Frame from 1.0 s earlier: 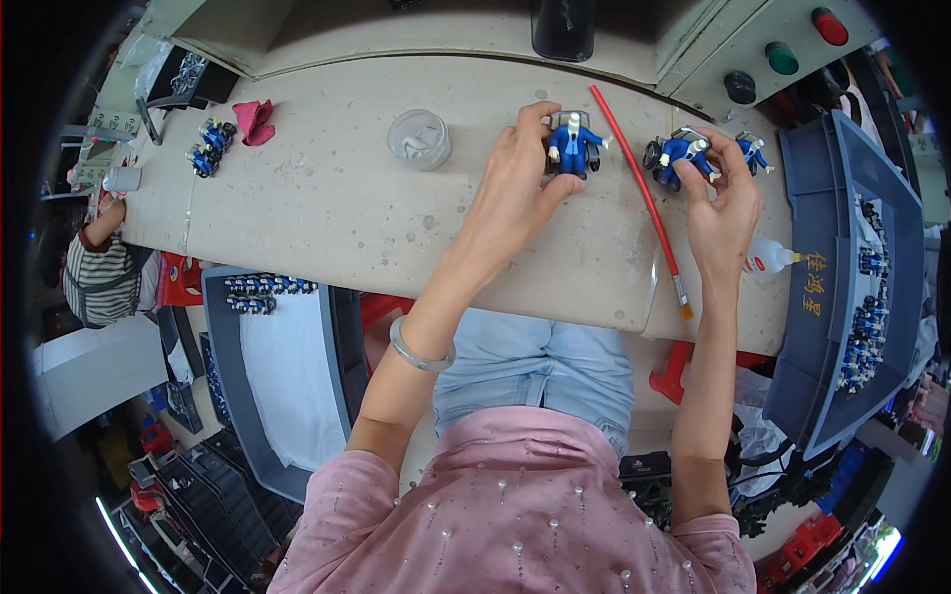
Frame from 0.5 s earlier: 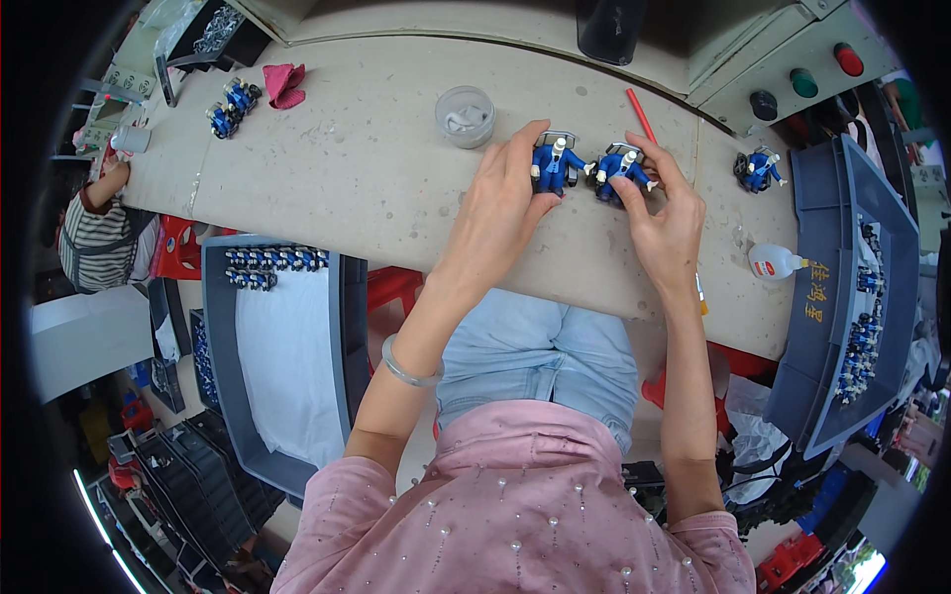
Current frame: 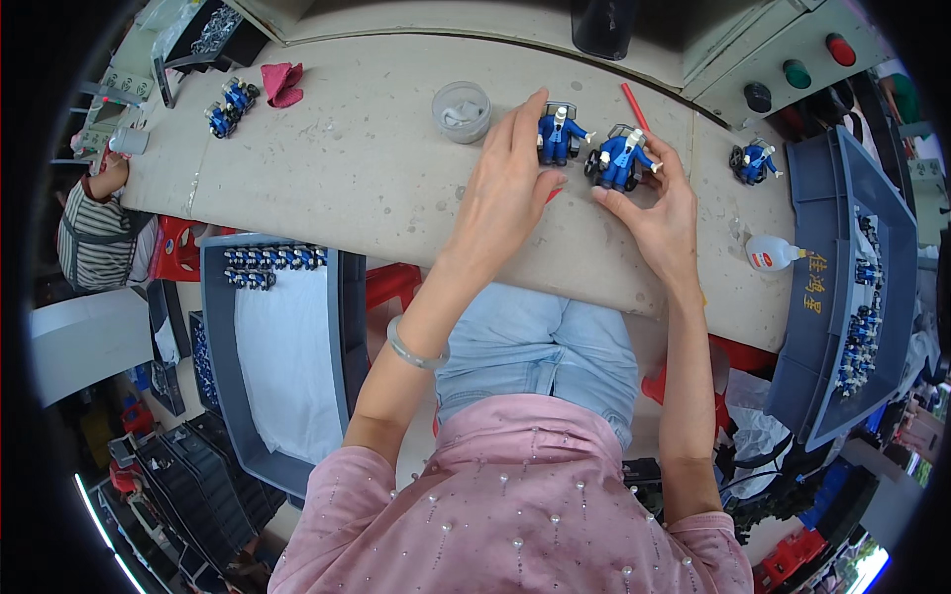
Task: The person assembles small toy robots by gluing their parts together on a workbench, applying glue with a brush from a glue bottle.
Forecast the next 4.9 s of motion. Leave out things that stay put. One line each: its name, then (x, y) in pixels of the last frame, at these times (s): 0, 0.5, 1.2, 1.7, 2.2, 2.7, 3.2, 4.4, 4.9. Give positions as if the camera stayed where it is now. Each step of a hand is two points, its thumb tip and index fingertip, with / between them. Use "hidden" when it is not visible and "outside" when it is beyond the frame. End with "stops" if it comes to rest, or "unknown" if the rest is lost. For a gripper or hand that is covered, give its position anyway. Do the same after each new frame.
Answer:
blue-suited toy figure in wheelchair: (620, 159) (619, 240) (624, 215) (608, 181) (619, 178) (586, 283) (574, 276) (580, 298) (579, 284)
red-handled brush: (639, 116) (639, 116) (639, 116) (639, 116) (639, 116) (639, 116) (673, 189) (775, 261) (691, 190)
left hand: (557, 170)/(549, 98) (597, 262)/(599, 209) (603, 247)/(612, 185) (575, 241)/(592, 188) (605, 226)/(603, 160) (595, 298)/(599, 254) (595, 322)/(583, 242) (595, 343)/(591, 260) (596, 342)/(587, 261)
right hand: (600, 193)/(641, 130) (601, 282)/(633, 201) (618, 244)/(649, 188) (607, 218)/(646, 164) (610, 216)/(651, 162) (596, 329)/(618, 266) (695, 249)/(702, 229) (694, 252)/(706, 239) (696, 244)/(698, 217)

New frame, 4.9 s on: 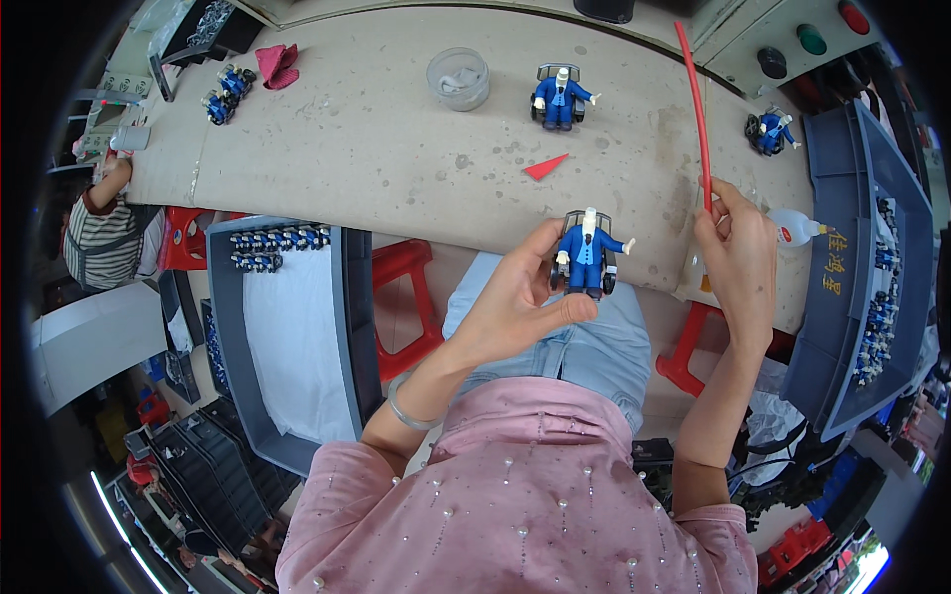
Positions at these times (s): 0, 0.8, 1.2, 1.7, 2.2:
red-handled brush: (704, 156) (794, 170) (684, 135) stops
left hand: (605, 315)/(595, 230) (532, 238)/(598, 220) (527, 237)/(598, 234) (545, 227)/(608, 216) (545, 234)/(597, 215)
right hand: (712, 213)/(713, 186) (732, 198)/(745, 170) (711, 201)/(719, 174) (603, 283)/(619, 199) (606, 282)/(608, 208)

